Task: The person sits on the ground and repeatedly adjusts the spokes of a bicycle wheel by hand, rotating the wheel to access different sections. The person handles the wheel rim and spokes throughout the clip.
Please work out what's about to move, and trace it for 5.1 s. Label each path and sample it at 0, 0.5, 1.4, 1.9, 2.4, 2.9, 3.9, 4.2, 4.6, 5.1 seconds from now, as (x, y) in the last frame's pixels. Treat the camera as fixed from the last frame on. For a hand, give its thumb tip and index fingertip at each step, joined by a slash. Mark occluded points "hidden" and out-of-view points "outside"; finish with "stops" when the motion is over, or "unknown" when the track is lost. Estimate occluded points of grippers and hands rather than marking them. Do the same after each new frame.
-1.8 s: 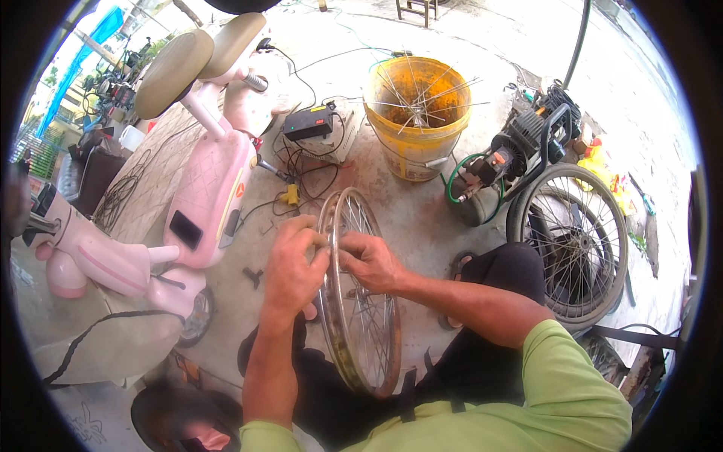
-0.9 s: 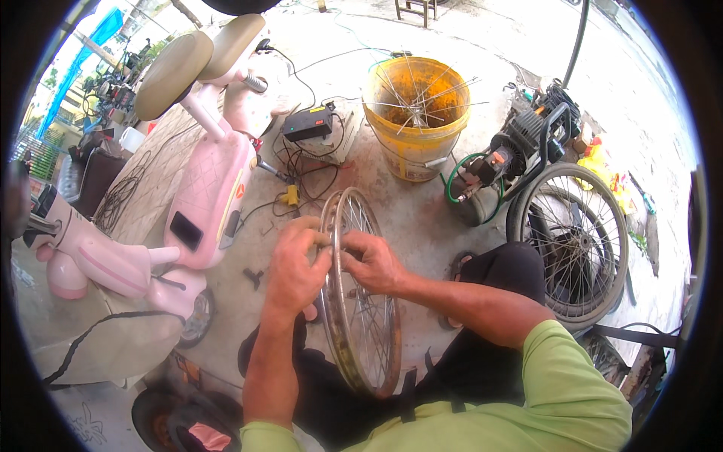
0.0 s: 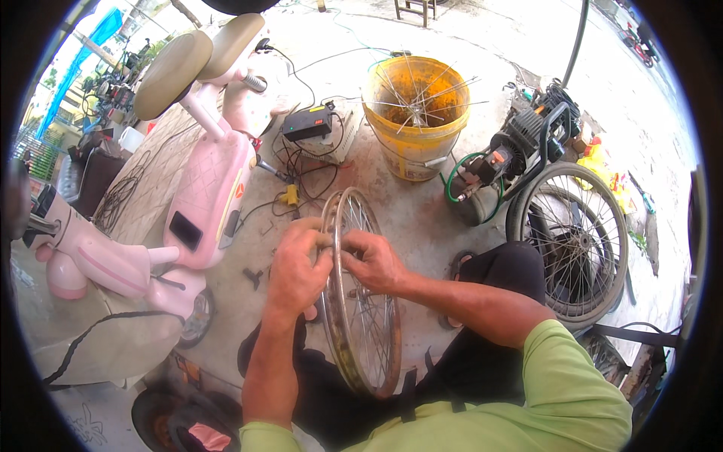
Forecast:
right hand: (334, 255)/(334, 249) (334, 254)/(334, 249) (334, 255)/(337, 249) (333, 256)/(336, 248) (334, 256)/(338, 249) (333, 256)/(337, 250) (332, 256)/(338, 250) (333, 256)/(339, 249) (333, 255)/(340, 247) (341, 245)/(343, 235)

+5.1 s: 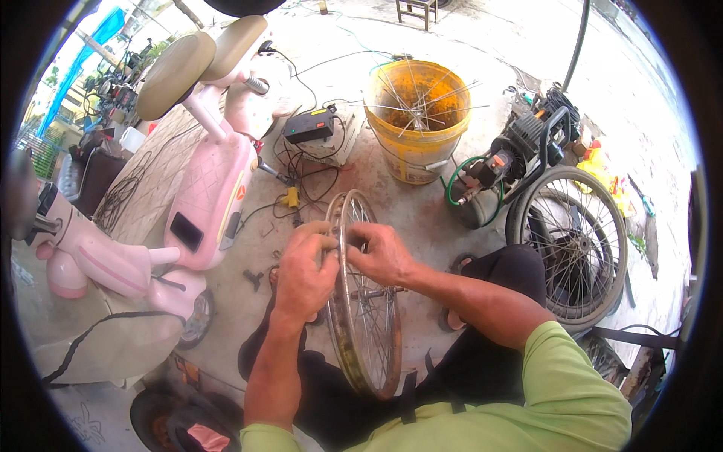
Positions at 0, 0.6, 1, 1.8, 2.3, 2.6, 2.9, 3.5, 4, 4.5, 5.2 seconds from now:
silver spoked bicycle wheel without tire: (365, 294) (365, 291) (355, 277) (353, 272) (356, 268) stops
left hand: (331, 253)/(331, 244) (332, 258)/(334, 244) (323, 257)/(323, 244) (329, 250)/(331, 240) (332, 240)/(337, 231) (333, 242)/(336, 230) (329, 237)/(332, 227) (333, 245)/(340, 235) (330, 240)/(332, 229) stops
right hand: (342, 248)/(344, 238) (343, 244)/(338, 243) (332, 257)/(327, 254) (336, 253)/(329, 254) (338, 244)/(335, 243) (339, 248)/(334, 244) (337, 246)/(331, 242) (343, 249)/(338, 247) (336, 242)/(332, 241) stops

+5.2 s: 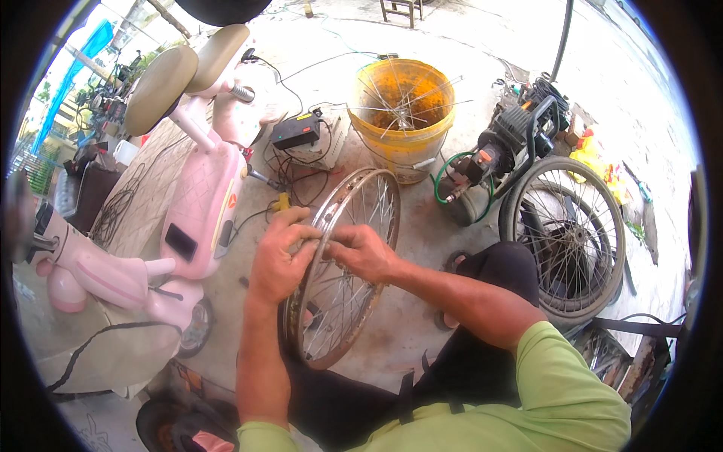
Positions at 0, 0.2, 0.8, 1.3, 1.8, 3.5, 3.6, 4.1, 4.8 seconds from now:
left hand: (312, 245)/(315, 234) (311, 242)/(315, 232) (310, 246)/(313, 236) (312, 246)/(317, 235) (313, 245)/(318, 237) (296, 246)/(302, 235) (297, 247)/(304, 238) (300, 246)/(304, 234) (294, 240)/(302, 226)
right hand: (321, 248)/(318, 247) (320, 246)/(318, 244) (320, 248)/(317, 249) (319, 247)/(317, 247) (320, 249)/(318, 244) (311, 248)/(305, 240) (313, 248)/(309, 241) (315, 248)/(312, 240) (316, 245)/(307, 232)

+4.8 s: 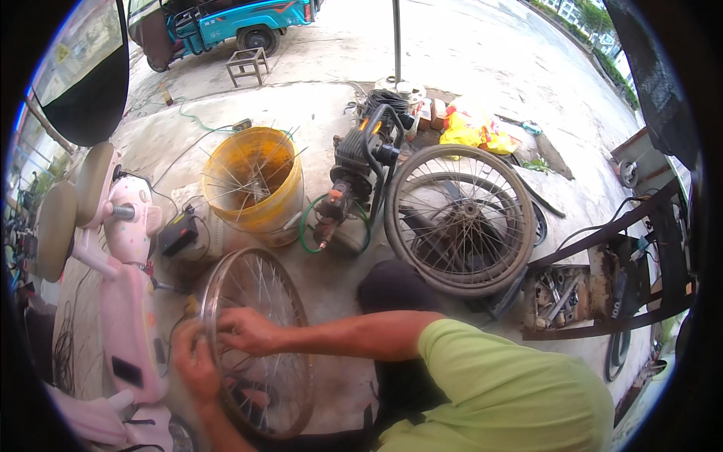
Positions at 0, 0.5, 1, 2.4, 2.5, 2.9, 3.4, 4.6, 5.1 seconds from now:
silver spoked bicycle wheel without tire: (258, 344) (264, 355) (265, 361) (256, 359) (256, 359) (254, 357) (252, 357) (263, 352) (281, 361)
left hand: (199, 342)/(200, 328) (215, 362)/(209, 354) (220, 367)/(216, 363) (217, 368)/(216, 360) (216, 367)/(215, 359) (213, 360)/(207, 351) (203, 354)/(200, 340) (210, 355)/(202, 340) (215, 365)/(208, 358)
right hand: (219, 338)/(209, 330) (224, 360)/(216, 353) (231, 367)/(221, 360) (228, 365)/(226, 360) (228, 364)/(227, 360) (226, 358)/(222, 349) (226, 350)/(216, 342) (221, 334)/(213, 327) (225, 360)/(212, 353)

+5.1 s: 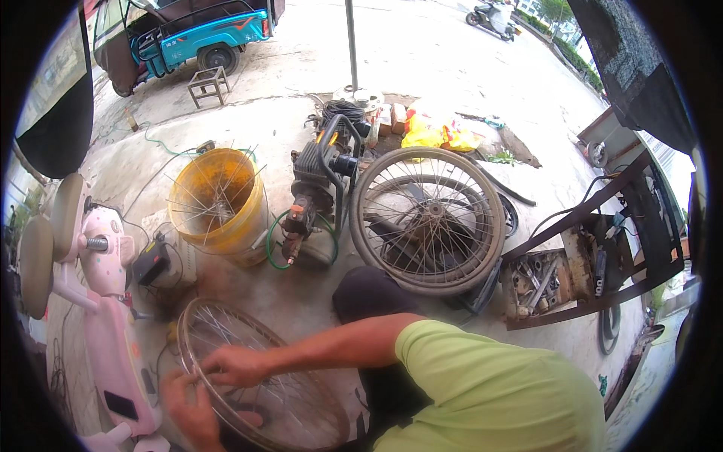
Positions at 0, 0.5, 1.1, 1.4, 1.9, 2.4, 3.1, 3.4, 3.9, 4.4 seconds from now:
silver spoked bicycle wheel without tire: (263, 379) (264, 379) (266, 377) (254, 383) (242, 392) stops
left hand: (200, 389)/(192, 382) (202, 390)/(199, 385) (206, 387)/(200, 378) (205, 377)/(199, 369) (205, 370)/(199, 366) (204, 364)/(198, 360) stops
right hand: (210, 383)/(196, 377) (210, 388)/(200, 381) (212, 387)/(199, 378) (216, 377)/(207, 372) (217, 373)/(216, 371) (214, 367)/(211, 364) stops

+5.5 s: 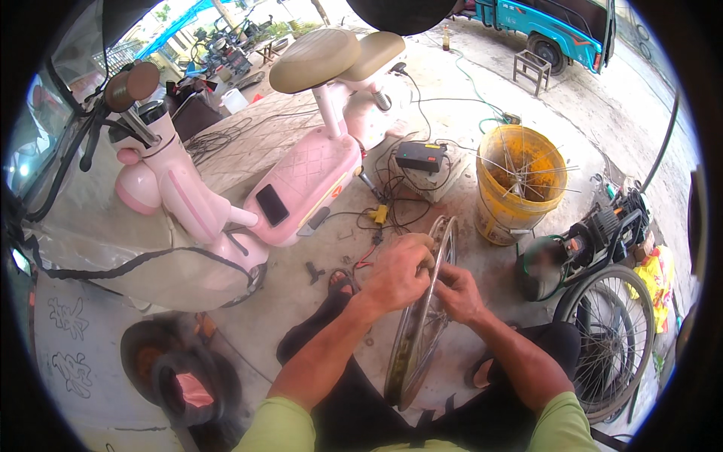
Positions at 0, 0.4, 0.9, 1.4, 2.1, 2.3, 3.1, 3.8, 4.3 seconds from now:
silver spoked bicycle wheel without tire: (423, 313) (442, 311) (446, 314) (447, 315) (450, 315) stops
left hand: (424, 270)/(425, 261) (415, 272)/(418, 264) (415, 268)/(415, 260) (414, 262)/(420, 251) (423, 255)/(424, 240) (423, 253)/(426, 239) (427, 255)/(430, 244) (428, 256)/(431, 246) (432, 257)/(437, 243)
right hand: (427, 279)/(421, 274) (420, 278)/(413, 264) (419, 275)/(413, 260) (416, 270)/(414, 261) (421, 269)/(418, 263) (422, 267)/(420, 262) (423, 266)/(423, 261) (422, 267)/(426, 262) (429, 269)/(432, 261)

